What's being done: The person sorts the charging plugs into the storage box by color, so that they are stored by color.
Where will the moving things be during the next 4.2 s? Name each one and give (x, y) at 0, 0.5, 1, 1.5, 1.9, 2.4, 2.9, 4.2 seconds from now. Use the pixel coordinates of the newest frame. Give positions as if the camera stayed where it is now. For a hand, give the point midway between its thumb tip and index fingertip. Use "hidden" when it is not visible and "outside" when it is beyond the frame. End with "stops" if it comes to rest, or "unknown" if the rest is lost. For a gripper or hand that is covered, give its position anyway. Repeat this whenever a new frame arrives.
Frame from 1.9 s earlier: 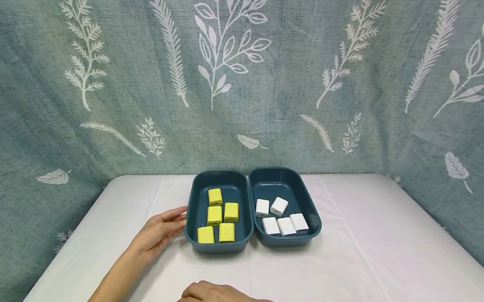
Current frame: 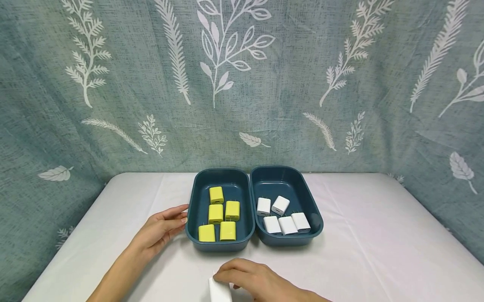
white charging plug: (220, 291) (239, 286) (261, 264) (276, 244) (289, 224) (298, 208) (296, 205) (291, 201)
right hand: (226, 289) (245, 282) (266, 263) (281, 243) (294, 224) (301, 209) (300, 203) (294, 197)

